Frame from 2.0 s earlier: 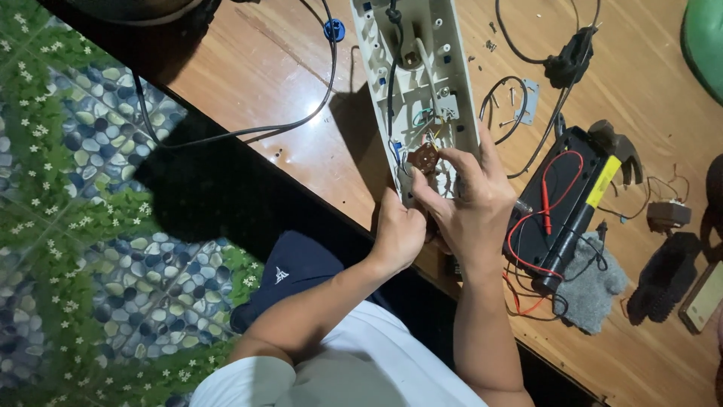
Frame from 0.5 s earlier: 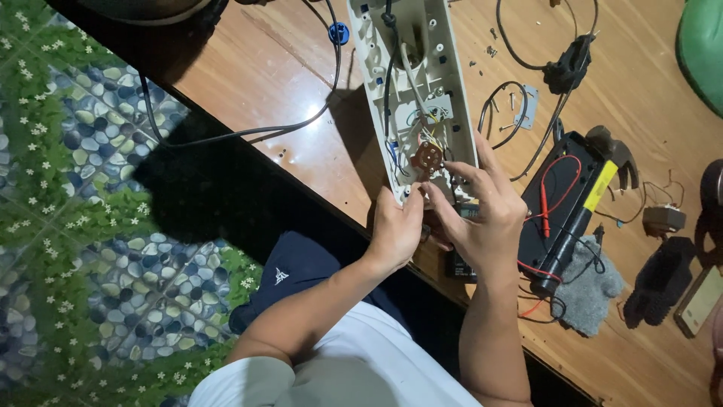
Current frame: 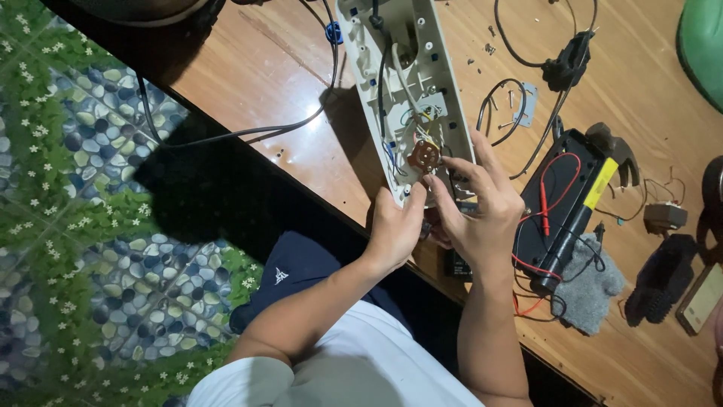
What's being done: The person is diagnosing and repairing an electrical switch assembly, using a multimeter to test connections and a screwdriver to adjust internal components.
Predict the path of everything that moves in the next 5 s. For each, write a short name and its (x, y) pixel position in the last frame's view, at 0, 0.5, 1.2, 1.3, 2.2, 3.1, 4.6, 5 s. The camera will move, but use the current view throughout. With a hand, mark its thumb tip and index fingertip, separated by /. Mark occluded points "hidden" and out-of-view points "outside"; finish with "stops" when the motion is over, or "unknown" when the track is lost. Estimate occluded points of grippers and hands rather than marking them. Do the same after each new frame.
white plastic appliance housing: (407, 93) (406, 94) (415, 98) (414, 97) (409, 91) (412, 90) (452, 95) (461, 93)
brown rotary switch: (425, 156) (424, 156) (425, 159) (422, 159) (415, 152) (407, 143) (433, 157) (443, 162)
left hand: (423, 186)/(418, 193) (405, 182)/(407, 177) (396, 174)/(409, 196) (396, 177)/(410, 198) (406, 182)/(412, 182) (396, 173)/(402, 167) (410, 191)/(406, 154) (423, 193)/(425, 175)
right hand: (432, 172)/(446, 162) (419, 182)/(449, 173) (429, 192)/(437, 197) (429, 196)/(436, 199) (423, 199)/(428, 200) (433, 188)/(450, 155) (416, 165)/(426, 142) (430, 171)/(438, 147)

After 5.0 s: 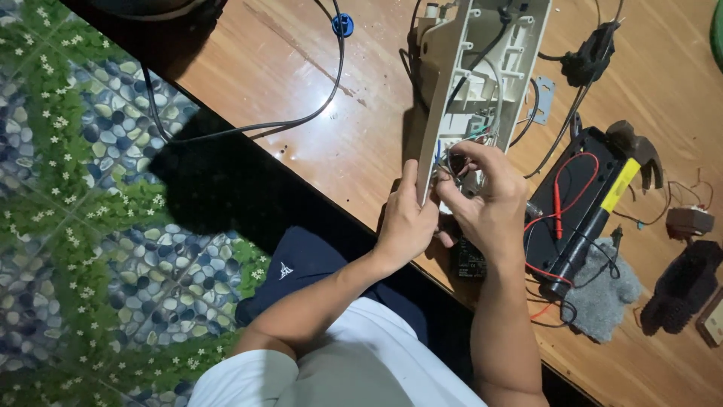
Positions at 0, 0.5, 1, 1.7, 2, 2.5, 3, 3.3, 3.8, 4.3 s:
brown rotary switch: (459, 165) (474, 167) (471, 169) (473, 169) (474, 169) (475, 168) (477, 168) (469, 173) stops
left hand: (436, 196)/(438, 178) (457, 198)/(448, 179) (448, 203)/(446, 178) (447, 197)/(440, 173) (447, 188)/(439, 168) (454, 184)/(444, 169) (473, 194)/(446, 172) (451, 202)/(438, 179) (436, 201)/(431, 186) (438, 201)/(433, 187)
right hand: (444, 174)/(453, 150) (467, 177)/(478, 156) (451, 182)/(476, 153) (456, 187)/(473, 153) (459, 184)/(476, 149) (460, 190)/(485, 150) (463, 188)/(487, 148) (466, 196)/(482, 153) (467, 190)/(479, 154) (460, 190)/(479, 156)

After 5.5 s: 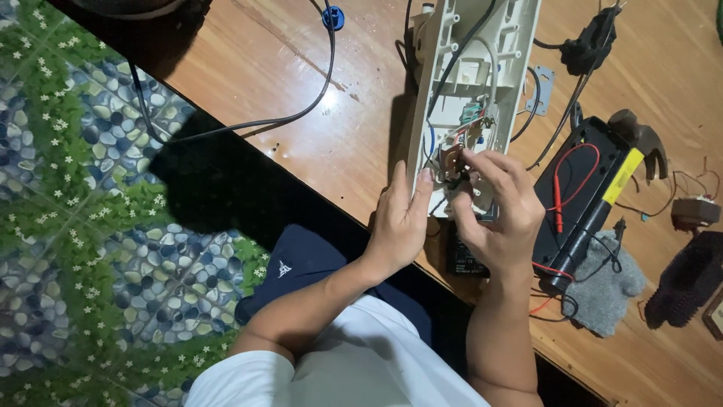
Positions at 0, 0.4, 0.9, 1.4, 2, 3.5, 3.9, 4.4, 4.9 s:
white plastic appliance housing: (470, 96) (467, 91) (464, 91) (463, 92) (457, 89) stops
left hand: (427, 173)/(430, 177) (424, 175)/(430, 163) (429, 175)/(428, 161) (427, 176)/(424, 152) (428, 168)/(425, 142) (422, 173)/(421, 149) (422, 172)/(418, 147) (418, 174)/(412, 145) (417, 172)/(410, 141)
right hand: (470, 184)/(465, 152) (476, 197)/(483, 176) (457, 186)/(471, 181) (463, 182)/(468, 180) (452, 219)/(491, 203) (439, 171)/(456, 143) (447, 174)/(471, 140) (446, 176)/(474, 148) (444, 188)/(450, 182)

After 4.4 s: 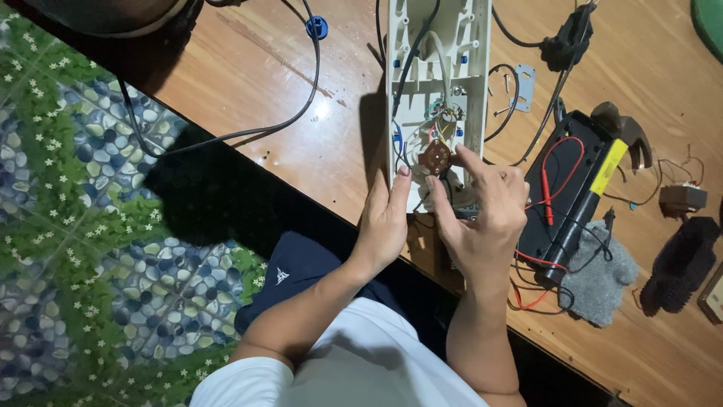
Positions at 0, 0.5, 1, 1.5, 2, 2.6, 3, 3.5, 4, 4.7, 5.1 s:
white plastic appliance housing: (436, 90) (438, 89) (438, 90) (438, 90) (436, 90) (443, 89) (427, 74) (407, 58) (430, 67) (428, 70) (433, 72)
brown rotary switch: (436, 157) (434, 153) (432, 154) (434, 157) (430, 154) (440, 156) (432, 134) stops
clear-handled tester screwdriver: (518, 184) (518, 184) (518, 184) (518, 184) (518, 184) (518, 184) (518, 184) (501, 165) (491, 165) (504, 175) (547, 201)
left hand: (406, 174)/(401, 146) (405, 171)/(398, 141) (408, 170)/(400, 141) (405, 171)/(396, 140) (403, 171)/(402, 143) (397, 166)/(410, 166) (394, 153)/(400, 140) (388, 137)/(380, 112) (392, 140)/(386, 122) (390, 143)/(388, 129) (388, 145)/(397, 147)
right hand: (433, 175)/(459, 146) (431, 186)/(436, 180) (436, 187)/(446, 177) (431, 177)/(451, 159) (422, 176)/(449, 160) (421, 174)/(447, 163) (520, 181)/(537, 168) (486, 163)/(488, 157) (476, 166)/(474, 157) (476, 171)/(479, 169) (411, 165)/(425, 154)

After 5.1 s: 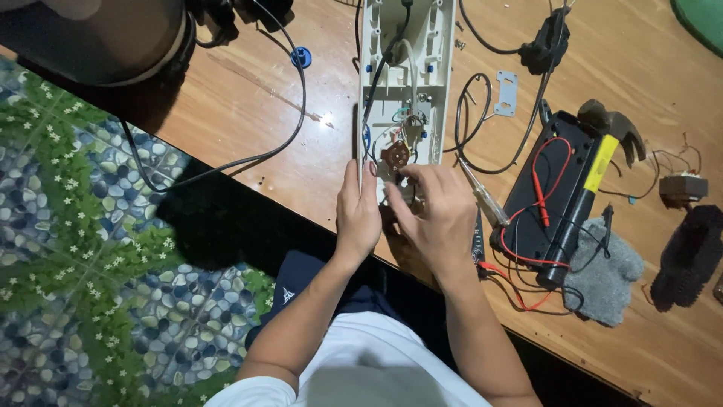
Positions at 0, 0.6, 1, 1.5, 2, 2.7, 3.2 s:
left hand: (368, 166)/(380, 166) (370, 161)/(362, 150) (367, 165)/(376, 154) (366, 163)/(382, 168) (366, 163)/(375, 155) stops
right hand: (391, 183)/(401, 171) (412, 173)/(413, 167) (395, 184)/(394, 151) (402, 175)/(394, 156) (395, 167)/(399, 155) stops

